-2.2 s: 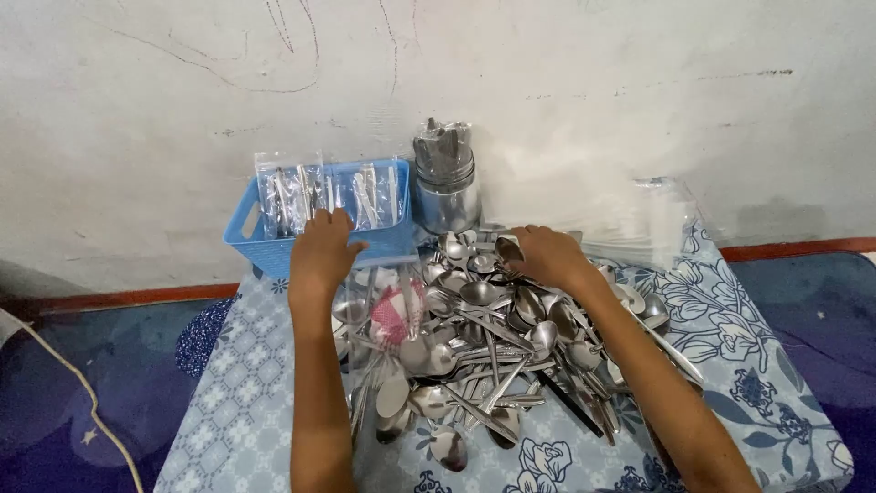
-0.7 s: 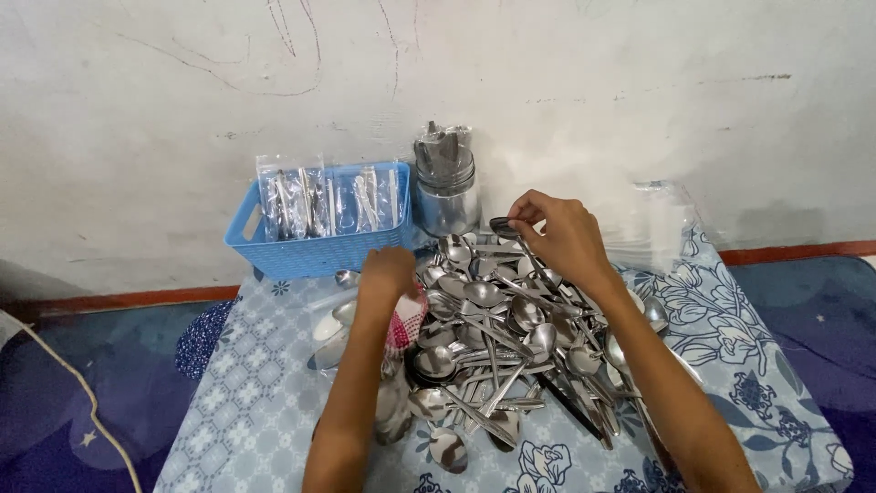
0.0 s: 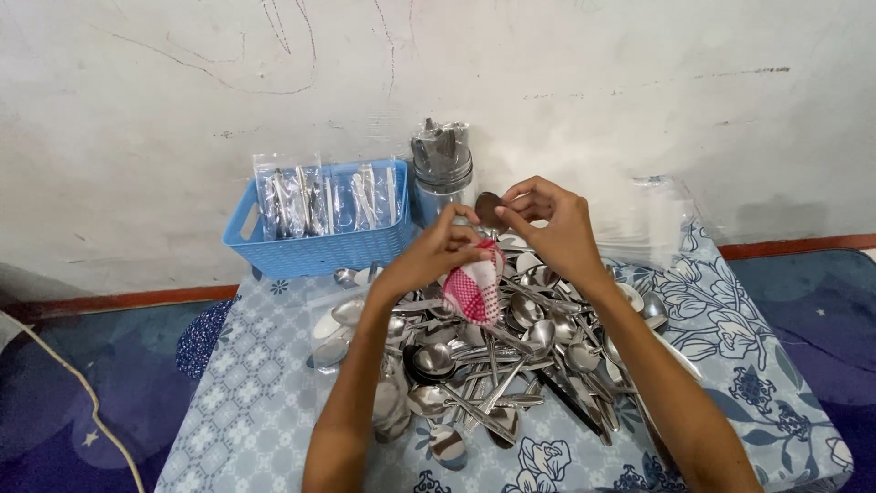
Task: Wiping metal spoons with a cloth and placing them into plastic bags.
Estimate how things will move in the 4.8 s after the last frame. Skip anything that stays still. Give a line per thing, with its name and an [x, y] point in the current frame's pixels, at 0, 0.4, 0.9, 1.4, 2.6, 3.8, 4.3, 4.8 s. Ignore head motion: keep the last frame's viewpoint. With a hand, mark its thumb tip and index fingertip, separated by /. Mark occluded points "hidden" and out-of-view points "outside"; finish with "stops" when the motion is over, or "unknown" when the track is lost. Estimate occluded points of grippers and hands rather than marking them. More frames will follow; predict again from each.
red and white checkered cloth: [474, 288] [479, 293] [468, 265] [501, 228] [452, 238] [457, 235] [451, 242] [455, 245]
metal spoon: [498, 219] [486, 227] [464, 217] [470, 257] [493, 211] [498, 262] [499, 266] [504, 255]
left hand: [486, 255]/[478, 222] [501, 253]/[490, 242] [479, 221]/[472, 224] [483, 241]/[472, 246] [458, 241]/[448, 198] [454, 236]/[459, 219] [444, 235]/[447, 227] [462, 271]/[471, 259]
right hand: [502, 215]/[508, 201] [492, 224]/[500, 206] [474, 274]/[488, 235] [511, 236]/[516, 214] [535, 238]/[524, 227] [520, 265]/[523, 261] [521, 266]/[521, 260] [525, 260]/[528, 254]

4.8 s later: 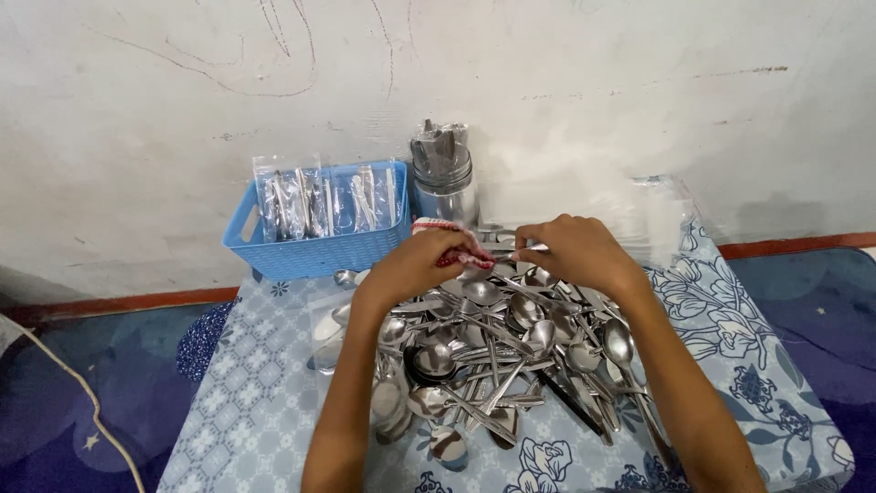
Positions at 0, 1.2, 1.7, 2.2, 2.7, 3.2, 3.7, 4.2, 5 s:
red and white checkered cloth: [454, 245] [448, 241] [471, 228] [470, 242] [473, 232] [479, 237] [472, 233] [485, 230] [475, 237]
metal spoon: [504, 255] [495, 253] [510, 231] [511, 233] [502, 231] [506, 233] [506, 233] [499, 228] [508, 230]
left hand: [462, 272]/[470, 259] [452, 225]/[459, 229] [488, 228]/[448, 206] [483, 261]/[474, 235] [455, 245]/[467, 232] [465, 252]/[484, 226] [484, 235]/[466, 227] [469, 227]/[482, 216] [472, 242]/[461, 236]
right hand: [524, 260]/[527, 254] [513, 255]/[529, 253] [518, 237]/[530, 233] [513, 239]/[528, 232] [518, 233]/[517, 230] [532, 243]/[520, 244] [533, 237]/[524, 239] [512, 240]/[506, 239] [508, 230]/[518, 237]

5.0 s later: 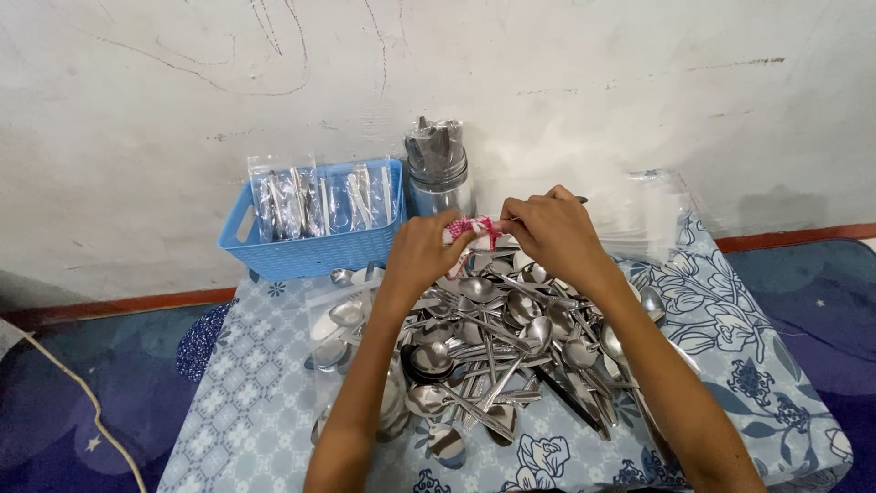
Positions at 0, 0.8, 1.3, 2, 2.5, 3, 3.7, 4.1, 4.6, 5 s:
red and white checkered cloth: [471, 233] [462, 227] [487, 224] [483, 228] [474, 222] [449, 204] [457, 203] [460, 208] [450, 206] [434, 205]
metal spoon: [504, 225] [495, 217] [503, 216] [509, 215] [503, 211] [494, 206] [474, 221] [474, 223] [473, 225] [464, 233]
left hand: [468, 238]/[457, 232] [456, 242]/[463, 212] [465, 237]/[487, 211] [468, 245]/[488, 213] [470, 242]/[473, 220] [455, 203]/[446, 212] [418, 195]/[432, 182] [476, 209]/[455, 193] [458, 207]/[438, 204] [444, 195]/[429, 197]
right hand: [503, 225]/[513, 232] [511, 219]/[519, 222] [504, 219]/[507, 220] [511, 223]/[514, 222] [517, 216]/[518, 215] [511, 205]/[514, 212] [483, 233]/[483, 238] [479, 241]/[479, 244] [481, 259]/[477, 251] [475, 253]/[478, 254]

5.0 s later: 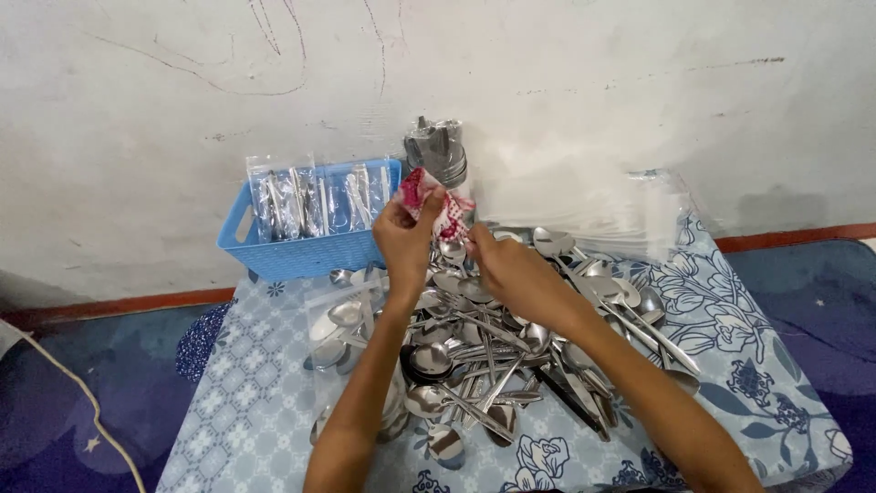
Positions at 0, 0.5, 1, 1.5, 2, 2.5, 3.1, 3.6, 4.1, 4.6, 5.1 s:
red and white checkered cloth: [435, 204] [461, 228] [470, 230] [475, 233] [470, 226] [435, 194] [492, 215] [478, 230] [487, 216] [476, 224] [470, 235]
metal spoon: [465, 233] [478, 230] [495, 230] [490, 229] [494, 225] [484, 200] [485, 176] [453, 204] [447, 216] [449, 219] [460, 228]
left hand: [445, 194]/[431, 196] [447, 229]/[466, 216] [462, 233]/[452, 225] [463, 217]/[470, 219] [453, 221]/[466, 214] [437, 186]/[422, 179] [485, 205]/[476, 205] [475, 211]/[458, 199] [467, 203]/[463, 193] [471, 210]/[466, 205] [476, 240]/[470, 225]
right hand: [476, 253]/[479, 254] [512, 249]/[501, 241] [520, 237]/[512, 233] [509, 236]/[501, 235] [507, 227]/[514, 228] [502, 212]/[497, 224] [496, 225]/[483, 229] [500, 237]/[502, 233] [501, 213]/[503, 203] [471, 235]/[478, 205] [488, 239]/[477, 230]

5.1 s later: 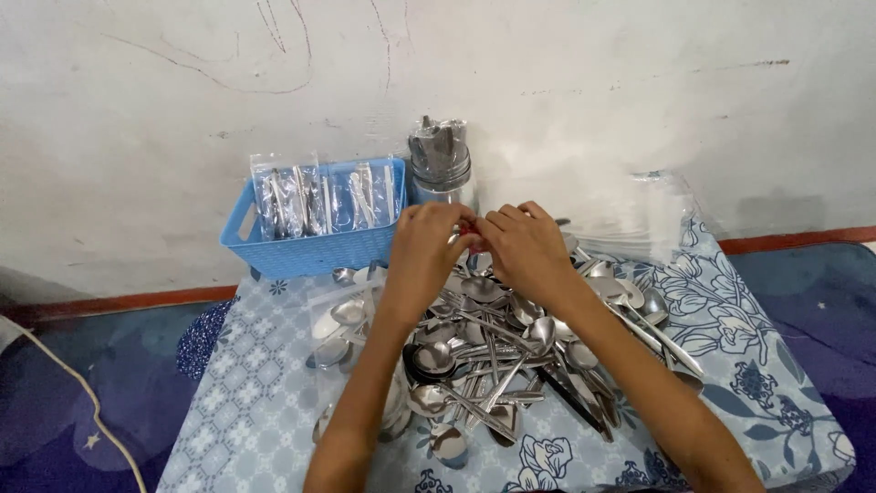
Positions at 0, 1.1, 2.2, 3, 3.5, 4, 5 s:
red and white checkered cloth: [472, 236] [486, 224] [498, 234] [501, 225] [526, 215] [518, 199] [531, 216]
metal spoon: [463, 229] [468, 228] [475, 225] [483, 226] [483, 234] [489, 249] [476, 214]
left hand: [479, 241]/[473, 225] [465, 226]/[452, 221] [471, 220]/[479, 224] [479, 234]/[481, 231] [438, 254]/[437, 262] [455, 258]/[457, 259] [430, 236]/[434, 233]
right hand: [490, 240]/[480, 230] [500, 216]/[495, 214] [480, 246]/[510, 244] [501, 215]/[511, 214] [540, 195]/[541, 205] [511, 184]/[504, 197] [538, 212]/[530, 205]

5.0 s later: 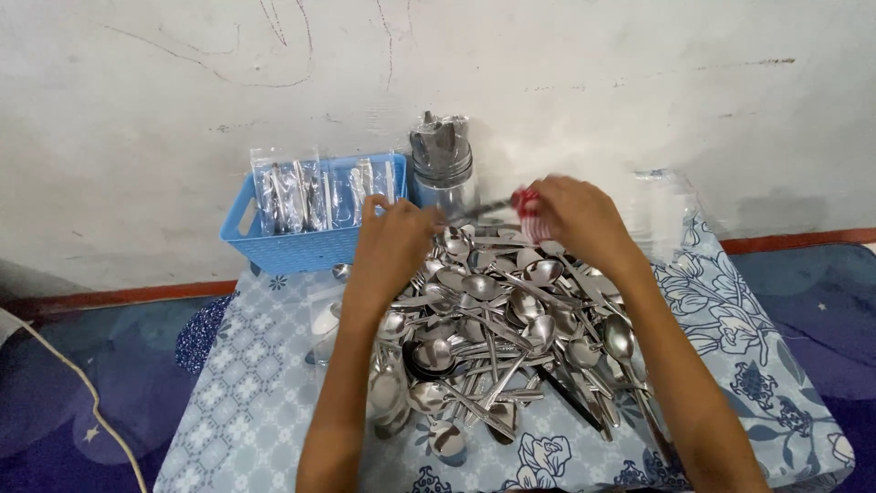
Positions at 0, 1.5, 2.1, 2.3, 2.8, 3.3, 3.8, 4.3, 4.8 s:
red and white checkered cloth: [532, 214] [507, 208] [513, 210] [519, 210] [513, 216] [541, 188] [533, 200] [509, 210] [540, 191]
metal spoon: [478, 211] [497, 227] [483, 243] [479, 236] [482, 226] [496, 215] [500, 204] [478, 230] [489, 217]
left hand: [430, 233]/[435, 230] [491, 249]/[481, 265] [467, 266]/[472, 260] [445, 261]/[455, 258] [465, 244]/[464, 253] [481, 239]/[466, 246] [450, 241]/[460, 242] [458, 245]/[460, 252] [467, 237]/[454, 248]
right hand: [540, 210]/[532, 203] [556, 188]/[526, 183] [497, 221]/[507, 203] [506, 225]/[510, 209] [518, 223]/[500, 213] [531, 193]/[542, 182] [515, 203]/[526, 192] [495, 213]/[487, 218] [516, 199]/[530, 187]

